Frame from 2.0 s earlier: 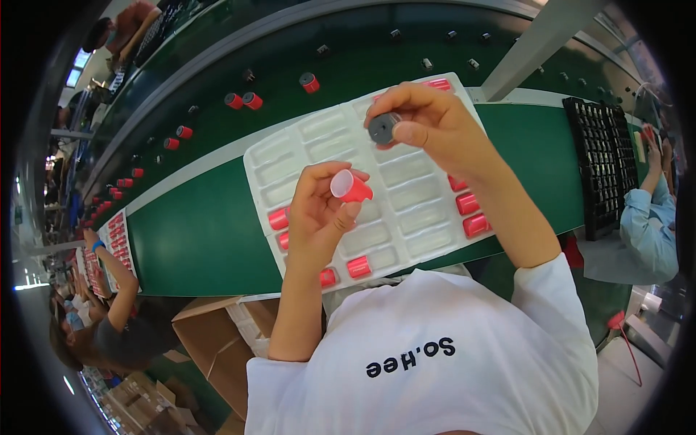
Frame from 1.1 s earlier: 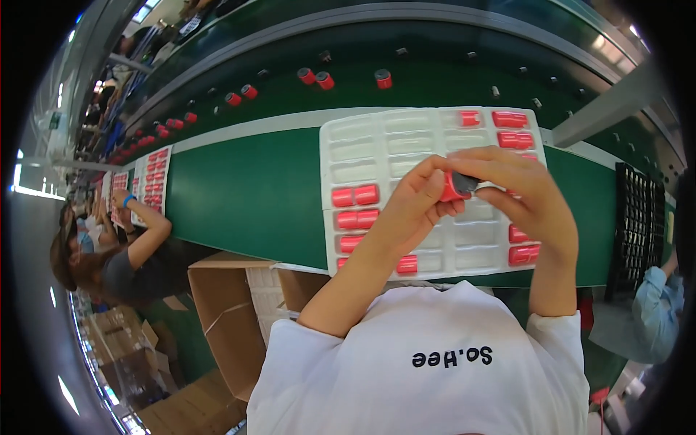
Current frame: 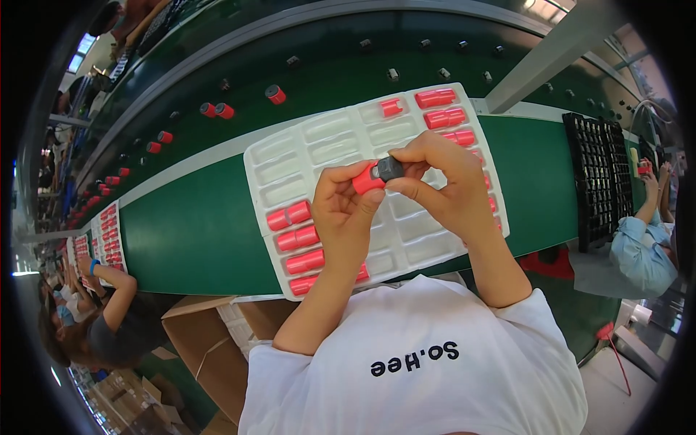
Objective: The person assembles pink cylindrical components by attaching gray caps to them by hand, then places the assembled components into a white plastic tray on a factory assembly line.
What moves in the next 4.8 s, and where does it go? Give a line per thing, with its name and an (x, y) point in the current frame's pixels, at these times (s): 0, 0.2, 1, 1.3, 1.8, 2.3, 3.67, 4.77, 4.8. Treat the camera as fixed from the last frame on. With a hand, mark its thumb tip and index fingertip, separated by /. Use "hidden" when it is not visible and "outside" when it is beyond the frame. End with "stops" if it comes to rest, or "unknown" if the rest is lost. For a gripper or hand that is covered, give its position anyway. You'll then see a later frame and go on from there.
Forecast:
pink cylindrical shell: (368, 178) (371, 182) (336, 69) (328, 83) stops
gray cap: (389, 169) (392, 176) (337, 61) (326, 76) stops
pink cylindrical shell: (361, 272) (361, 272) (361, 272) (361, 275) (367, 240) (375, 187) (381, 197) (385, 205) (386, 206)
gray cap: hidden hidden hidden hidden (403, 82) (392, 158) (387, 185) (376, 198) (376, 199)
left hand: (381, 190)/(359, 167) (385, 193)/(362, 170) (372, 154)/(364, 141) (372, 258)/(371, 241) (374, 253)/(367, 240) (344, 168)/(374, 175) (366, 166)/(389, 186) (369, 182)/(388, 194) (369, 183)/(388, 195)
right hand: (393, 185)/(396, 157) (397, 192)/(398, 165) (341, 69)/(345, 57) (355, 72)/(353, 56) (399, 76)/(398, 78) (394, 164)/(411, 155) (379, 165)/(390, 162) (386, 210)/(382, 191) (389, 210)/(385, 190)

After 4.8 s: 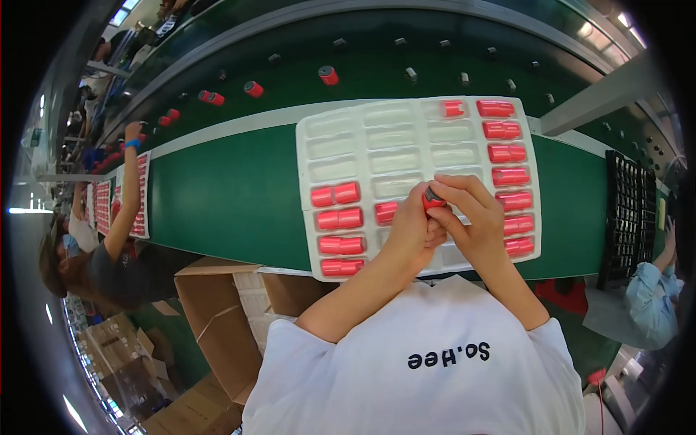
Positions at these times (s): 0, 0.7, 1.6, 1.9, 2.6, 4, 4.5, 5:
pink cylindrical shell: (432, 202) hidden (475, 64) stops
gray cap: (432, 194) hidden (320, 58) stops
pink cylindrical shell: (452, 108) (452, 108) (459, 116) (459, 119) (332, 79) (313, 83) stops
gray cap: hidden hidden (519, 102) (512, 102) (332, 68) (309, 78) stops
pink cylindrical shell: (493, 129) (493, 129) hidden hidden hidden (503, 118) (484, 133) (473, 154)
gray cap: hidden hidden hidden hidden hidden (540, 131) (500, 127) (487, 144)
left hand: (416, 178)/(434, 192) (458, 177)/(453, 172) (461, 123)/(449, 104) (460, 130)/(447, 106) (337, 81)/(325, 68) (477, 97)/(478, 100) (442, 111)/(462, 121) (444, 118)/(461, 161)
right hand: (435, 207)/(436, 187) (425, 75)/(428, 64) (477, 104)/(483, 97) (475, 108)/(475, 98) (381, 39)/(374, 26) (531, 138)/(527, 117) (491, 141)/(496, 117) (483, 156)/(480, 140)

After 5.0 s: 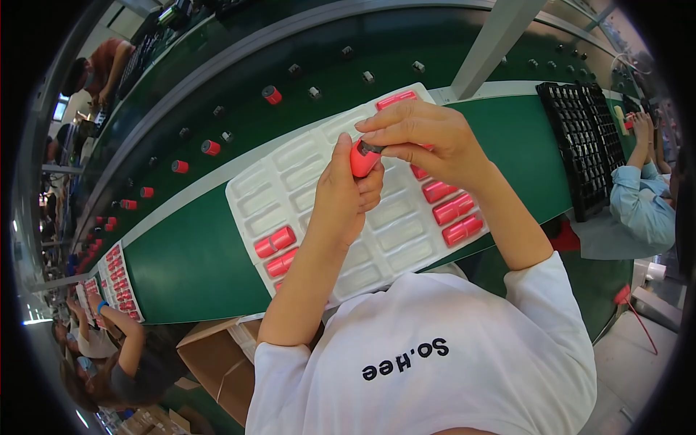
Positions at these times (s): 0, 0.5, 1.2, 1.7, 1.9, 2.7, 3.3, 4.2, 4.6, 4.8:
pink cylindrical shell: (363, 160) (360, 176) (328, 66) (306, 79) stops
gray cap: (371, 146) (367, 166) (351, 55) (339, 59) (333, 60) (296, 74) stops
pink cylindrical shell: (283, 238) (283, 238) (283, 238) (286, 241) (276, 242) (321, 210) (347, 206) (328, 161) (336, 154) (346, 87)
gray cap: hidden hidden hidden hidden (295, 72) (300, 203) (346, 197) (321, 148) (346, 146) (352, 92)
left hand: (341, 132)/(372, 165) (346, 150)/(371, 173) (367, 161)/(362, 163) (290, 251)/(288, 234) (275, 254)/(276, 236) (314, 209)/(320, 172) (352, 210)/(339, 189) (352, 173)/(322, 144) (364, 171)/(343, 137) (314, 124)/(291, 103)
right hand: (388, 153)/(374, 141) (384, 172)/(374, 162) (353, 63)/(350, 50) (304, 63)/(299, 61) (300, 69)/(303, 66) (332, 183)/(318, 178) (371, 205)/(363, 192) (353, 196)/(337, 143) (360, 138)/(332, 150) (349, 87)/(344, 86)

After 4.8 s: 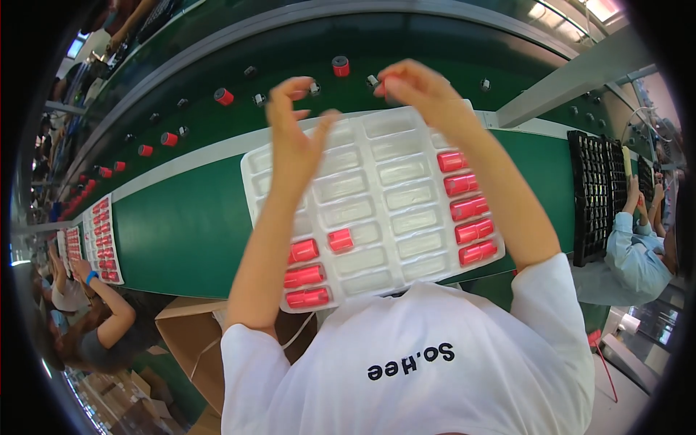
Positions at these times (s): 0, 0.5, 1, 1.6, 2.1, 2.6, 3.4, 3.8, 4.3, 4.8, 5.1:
pink cylindrical shell: (385, 88) (363, 87) (327, 87) stops
gray cap: (391, 96) (366, 88) (324, 79) stops
pink cylindrical shell: (340, 240) (340, 240) (340, 240) (336, 235) (341, 206) (358, 214) (372, 227) (425, 51) (393, 69) stops
gray cap: (315, 88) (308, 89) (322, 146) (393, 158) (400, 209) (418, 239) (384, 234) (387, 135) (385, 58) stops
pink cylindrical shell: (448, 162) (448, 162) (448, 162) (448, 162) (448, 162) (448, 162) (448, 162) (448, 162) (448, 162) (433, 156) (442, 170)
gray cap: hidden hidden hidden hidden hidden (417, 81) (417, 81) (417, 81) (464, 108) (523, 153) (517, 178)
left hand: (338, 118)/(318, 89) (310, 96)/(308, 87) (310, 130)/(314, 121) (347, 251)/(346, 220) (341, 187)/(342, 156) (308, 168)/(337, 164) (331, 170)/(365, 186) (426, 209)/(419, 194) (440, 168)/(443, 141) (445, 158)/(441, 142) (413, 146)/(430, 148)
right hand: (385, 86)/(378, 83) (379, 53)/(390, 53) (329, 141)/(313, 117) (395, 147)/(384, 124) (386, 182)/(381, 151) (386, 204)/(386, 175) (371, 221)/(372, 198) (402, 49)/(403, 40) (391, 80)/(391, 73) (503, 147)/(510, 142) (477, 175)/(484, 153)

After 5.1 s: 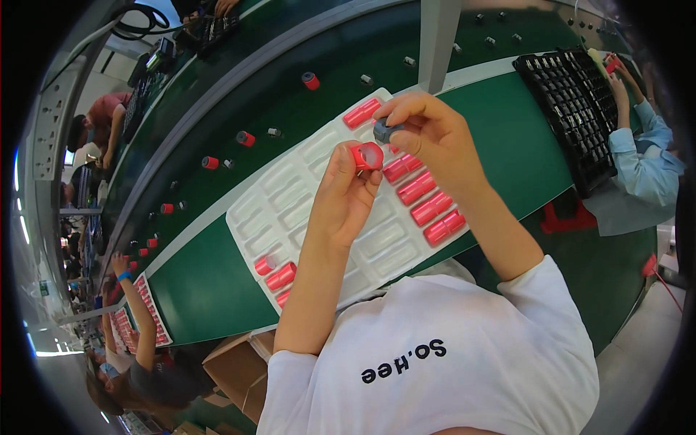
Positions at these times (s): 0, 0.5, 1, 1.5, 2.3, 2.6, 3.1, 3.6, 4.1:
pink cylindrical shell: (367, 157) (355, 163) (359, 176) (328, 91) (316, 80) stops
gray cap: (386, 130) (365, 150) (371, 164) (333, 80) (312, 73) stops
pink cylindrical shell: (355, 117) (355, 117) (355, 117) (355, 117) (355, 117) (353, 119) (355, 136) (344, 137) (336, 155)
gray cap: hidden hidden hidden hidden (345, 96) (396, 86) (359, 107) (359, 121) (349, 138)
left hand: (339, 148)/(361, 143) (333, 164)/(340, 154) (349, 182)/(345, 169) (334, 140)/(329, 141) (369, 124)/(363, 107) (356, 125)/(347, 113) (329, 136)/(353, 124) (341, 139)/(346, 127) (353, 143)/(350, 140)
right hand: (388, 146)/(389, 125) (369, 163)/(366, 152) (377, 176)/(377, 165) (330, 89)/(329, 73) (337, 92)/(337, 93) (400, 82)/(386, 77) (371, 121)/(377, 106) (375, 129)/(370, 111) (381, 133)/(370, 125)

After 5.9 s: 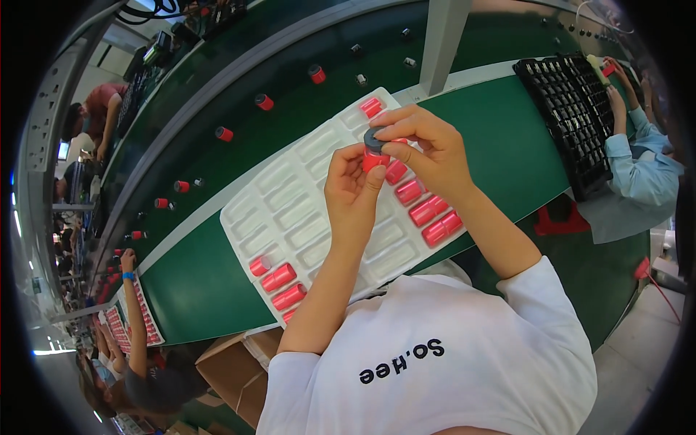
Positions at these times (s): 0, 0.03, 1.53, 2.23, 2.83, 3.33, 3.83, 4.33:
pink cylindrical shell: (375, 162) (374, 163) (262, 127) stops
gray cap: (376, 139) (375, 140) (257, 123) stops
pink cylindrical shell: (396, 171) (396, 171) (391, 166) (353, 171) (334, 130) (312, 102) stops
gray cap: hidden hidden (366, 90) (349, 153) (330, 118) (308, 96) stops
pink cylindrical shell: (409, 192) (409, 192) (409, 192) (409, 192) (409, 192) (419, 191) (363, 157) (349, 173)
gray cap: hidden hidden hidden hidden hidden hidden (369, 99) (357, 161)
left hand: (385, 164)/(369, 146) (382, 163)/(366, 146) (399, 182)/(398, 165) (320, 154)/(356, 151) (334, 143)/(345, 147) (418, 205)/(422, 180) (354, 156)/(365, 144) (322, 159)/(351, 152)
right hand: (390, 145)/(384, 135) (388, 148)/(382, 138) (363, 88)/(360, 83) (367, 157)/(367, 146) (345, 129)/(345, 116) (344, 77)/(346, 65) (378, 100)/(386, 97) (374, 166)/(354, 153)

